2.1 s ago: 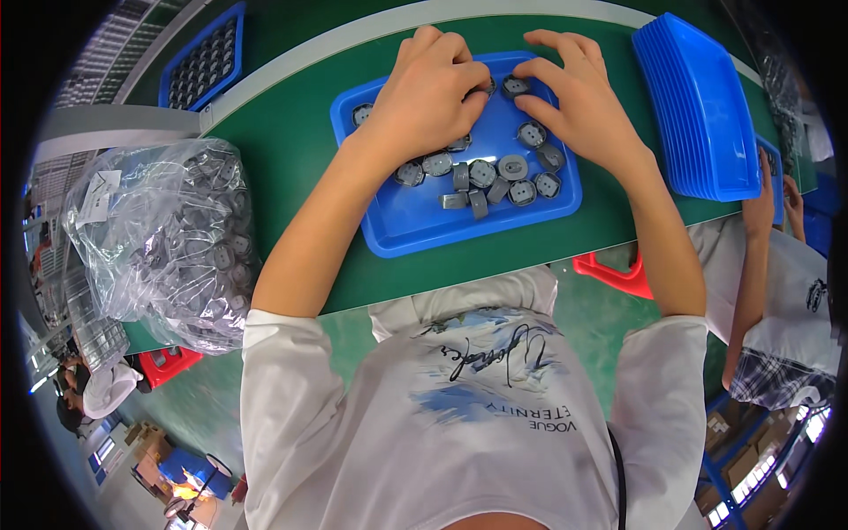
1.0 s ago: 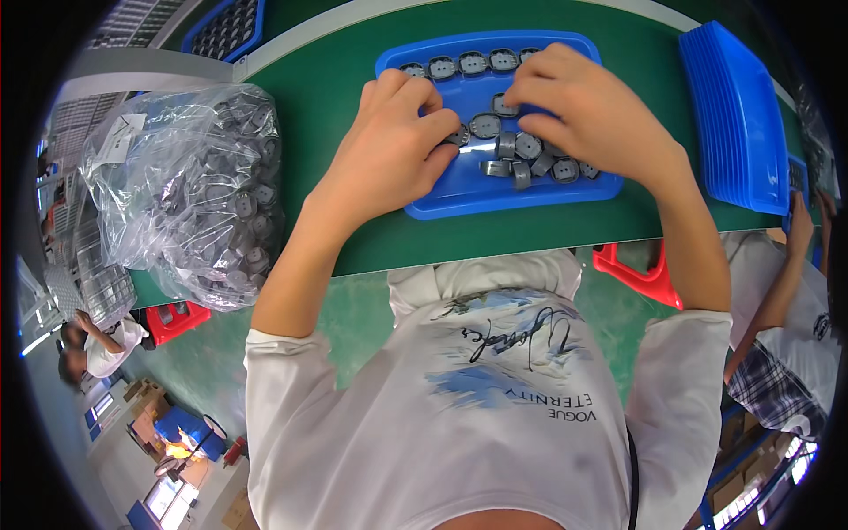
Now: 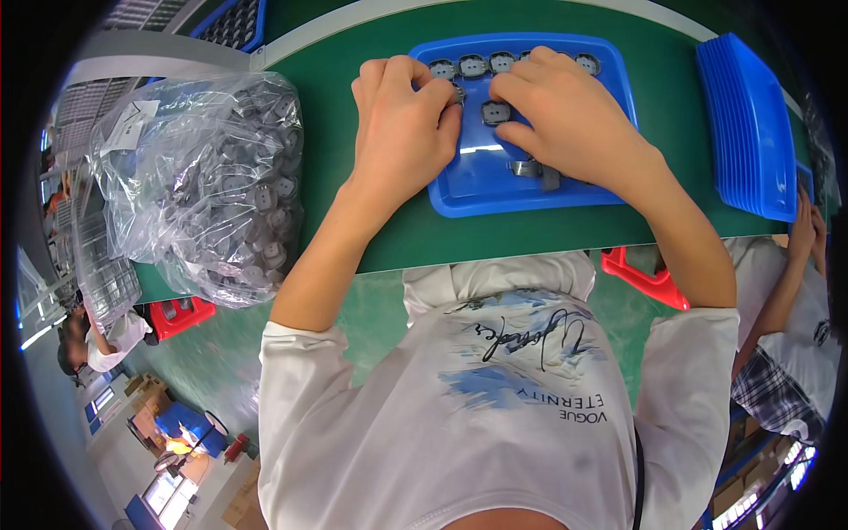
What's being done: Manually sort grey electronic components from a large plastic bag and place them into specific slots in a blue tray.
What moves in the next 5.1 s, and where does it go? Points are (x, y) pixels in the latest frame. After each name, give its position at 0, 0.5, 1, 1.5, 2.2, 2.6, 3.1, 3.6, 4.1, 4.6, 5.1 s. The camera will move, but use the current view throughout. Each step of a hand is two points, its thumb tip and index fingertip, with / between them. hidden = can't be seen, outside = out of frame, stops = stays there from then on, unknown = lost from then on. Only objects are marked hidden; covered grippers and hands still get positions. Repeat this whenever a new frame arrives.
grey oval component: (496, 113) (479, 96) (479, 92) stops
grey oval component: (551, 107) (551, 107) (551, 107) (551, 107) (506, 118) (479, 116) (453, 118) stops
grey oval component: (537, 146) (537, 146) (537, 146) (537, 146) (472, 161) (474, 156) (468, 163) (451, 151) (463, 144) (463, 145) (486, 151)
grey oval component: (523, 168) (523, 168) (523, 168) (523, 168) (491, 170) (474, 172) (476, 188) (466, 165) (488, 168) (470, 174) (470, 174)
grey oval component: (550, 176) (550, 176) (550, 176) (550, 176) (496, 171) (494, 157) (486, 158) (485, 162) (510, 167) hidden hidden
left hand: (450, 110)/(450, 101) (442, 109)/(441, 97) (444, 108)/(442, 97) (477, 136)/(480, 117) (467, 162)/(466, 152) (461, 163)/(460, 154) (461, 181)/(462, 172) (435, 148)/(432, 140) (459, 161)/(457, 146) (436, 135)/(445, 121) (450, 134)/(454, 121)
right hand: (506, 122)/(506, 96) (501, 106)/(496, 99) (488, 100)/(492, 94) (556, 89)/(550, 67) (522, 128)/(514, 116) (495, 128)/(489, 116) (475, 128)/(469, 120) (484, 182)/(475, 151) (512, 177)/(501, 154) (496, 154)/(492, 138) (510, 161)/(498, 142)

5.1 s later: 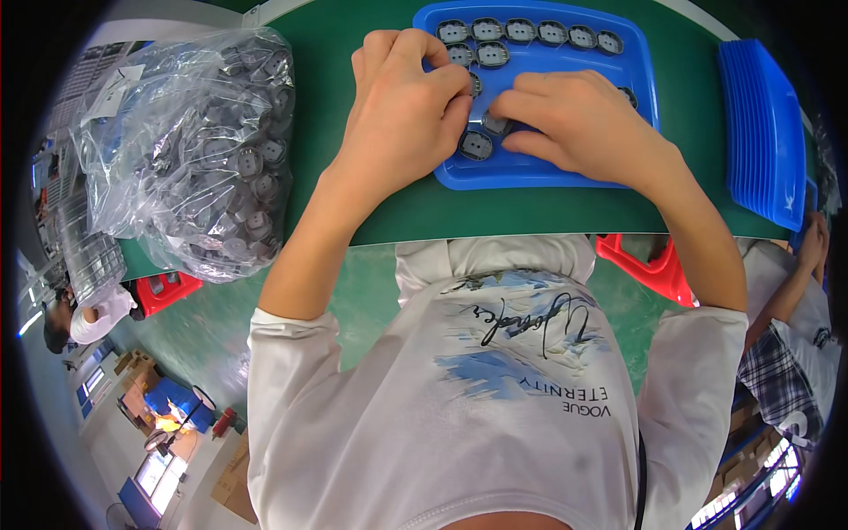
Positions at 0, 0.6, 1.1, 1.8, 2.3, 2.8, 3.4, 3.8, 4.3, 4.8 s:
grey oval component: (494, 122) (487, 112) (465, 110) stops
grey oval component: hidden hidden hidden hidden hidden (540, 115) (527, 100) (513, 89) (499, 81) (499, 83)
left hand: (456, 102)/(461, 88) (454, 96)/(455, 85) (436, 106)/(440, 89) (449, 139)/(449, 118) (465, 151)/(468, 114) (478, 112)/(482, 74) (468, 130)/(476, 93) (471, 136)/(476, 95) (457, 126)/(464, 90) (457, 122)/(452, 89)
right hand: (519, 134)/(508, 114) (511, 126)/(509, 113) (488, 128)/(488, 116) (493, 144)/(506, 131) (519, 102)/(524, 84) (532, 137)/(519, 102) (534, 113)/(532, 79) (524, 106)/(530, 74) (514, 96)/(524, 74) (609, 91)/(605, 48)

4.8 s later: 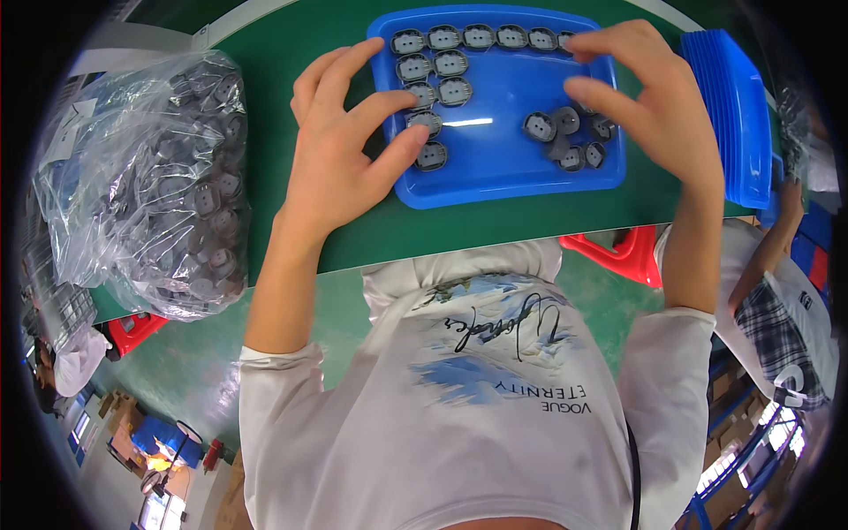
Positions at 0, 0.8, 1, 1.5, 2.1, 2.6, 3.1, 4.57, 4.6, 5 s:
grey oval component: (539, 127) (496, 132) (466, 132) (453, 131) hidden hidden hidden hidden hidden (457, 121)
grey oval component: (558, 147) hidden hidden hidden hidden hidden (504, 136) (500, 142) (498, 138) (472, 151)
grey oval component: (566, 121) hidden hidden hidden hidden hidden (583, 99) (598, 87) (589, 88) (522, 111)
right hand: (566, 94)/(561, 51) (509, 150)/(488, 112) (486, 152)/(469, 117) (477, 148)/(473, 133) (538, 166)/(530, 139) (520, 139)/(519, 97) (555, 104)/(553, 74) (604, 102)/(615, 90) (595, 104)/(605, 90) (523, 132)/(521, 109)

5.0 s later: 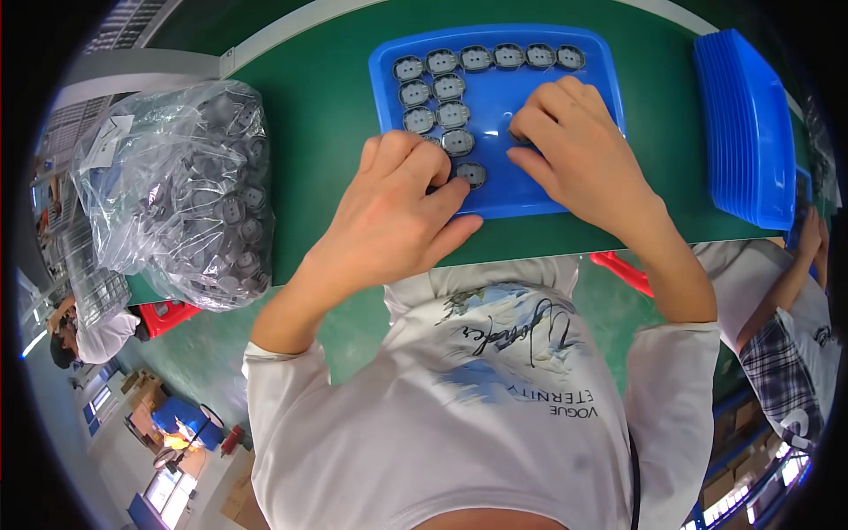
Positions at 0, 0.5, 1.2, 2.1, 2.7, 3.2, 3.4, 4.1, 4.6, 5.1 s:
grey oval component: (521, 132) (496, 109) (479, 87) stops
grey oval component: (580, 119) (580, 119) (580, 119) (511, 138) (484, 117) stops
grey oval component: (578, 157) (578, 157) (578, 157) (578, 157) (578, 157) (578, 157) (542, 130) hidden hidden hidden
left hand: (461, 230)/(456, 195) (467, 230)/(462, 184) (449, 229)/(449, 184) (398, 185)/(389, 170) (402, 187)/(390, 168) (397, 183)/(388, 167) (454, 175)/(457, 154) (530, 204)/(515, 190) (547, 201)/(535, 169) (542, 215)/(533, 174)
right hand: (527, 152)/(522, 129) (523, 125)/(514, 107) (566, 90)/(555, 57) (525, 157)/(524, 141) (508, 135)/(498, 121) (569, 126)/(554, 87) (551, 151)/(533, 117) (582, 145)/(579, 124) (596, 135)/(573, 115) (569, 169)/(563, 138)

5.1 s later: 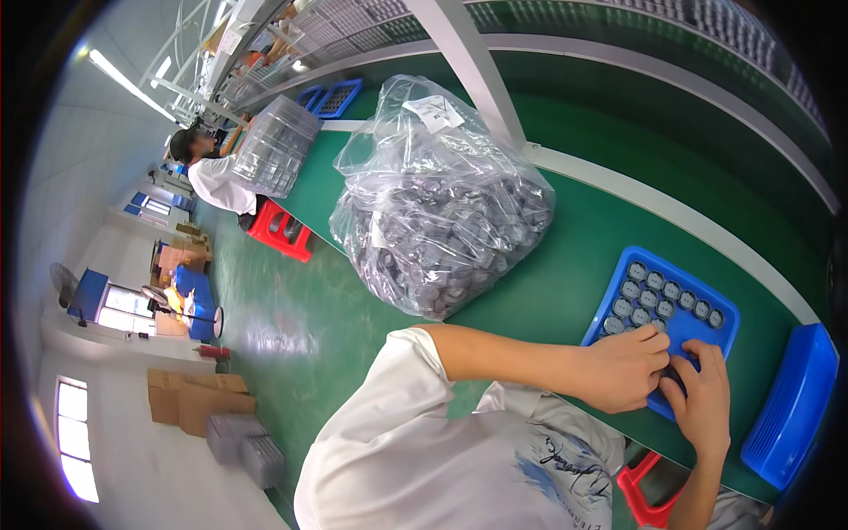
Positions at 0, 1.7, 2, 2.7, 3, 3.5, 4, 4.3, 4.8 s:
grey oval component: hidden (660, 355) (658, 360) (644, 365) (636, 363) stops
grey oval component: hidden hidden hidden hidden hidden hidden hidden (685, 378) (672, 343)
left hand: (636, 403)/(649, 374) (620, 379)/(642, 357) (622, 377)/(641, 352) (616, 343)/(631, 326) (594, 339)/(607, 325) (605, 355)/(614, 344) (602, 349)/(607, 338) (555, 305)/(556, 295) (431, 149)/(434, 138)
right hand: (671, 383)/(680, 362) (662, 376)/(664, 364) (665, 383)/(662, 369) (650, 386)/(648, 375) (645, 384)/(642, 372) (645, 384)/(641, 371) (654, 375)/(656, 356) (688, 386)/(691, 362) (677, 352)/(686, 339)

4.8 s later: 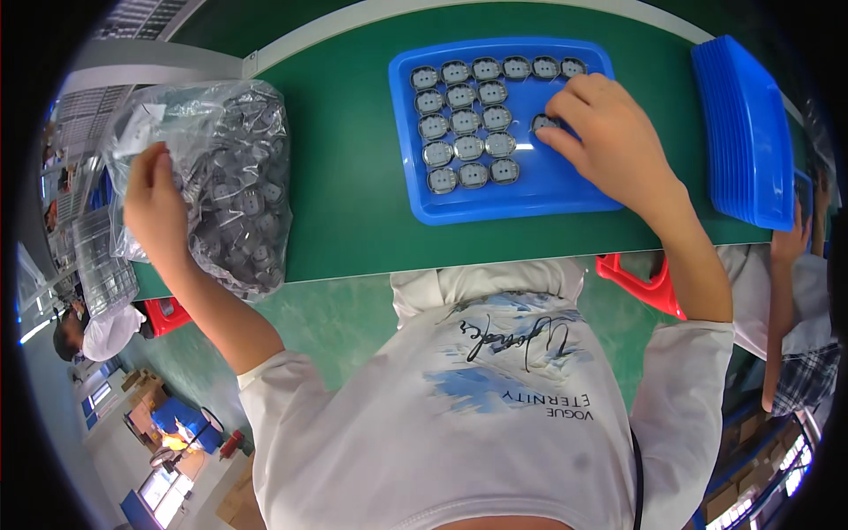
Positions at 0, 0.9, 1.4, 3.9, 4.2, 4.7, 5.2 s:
grey oval component: (545, 126) (525, 103) (523, 94) (489, 122) (489, 122) (489, 122) hidden
large clear plastic bag of components: (201, 185) (215, 186) (215, 189) (197, 176) (173, 208) (152, 245) (152, 245)
handful of grey components: hidden hidden hidden hidden (138, 190) (146, 262) (478, 210)
left hand: (158, 157)/(157, 145) (135, 182)/(140, 174) (158, 171)/(166, 158) (197, 127)/(187, 114) (127, 169)/(127, 162) (116, 254)/(121, 239) (463, 241)/(436, 188)
right hand: (555, 132)/(555, 112) (546, 118)/(546, 112) (546, 107)/(543, 101) unknown

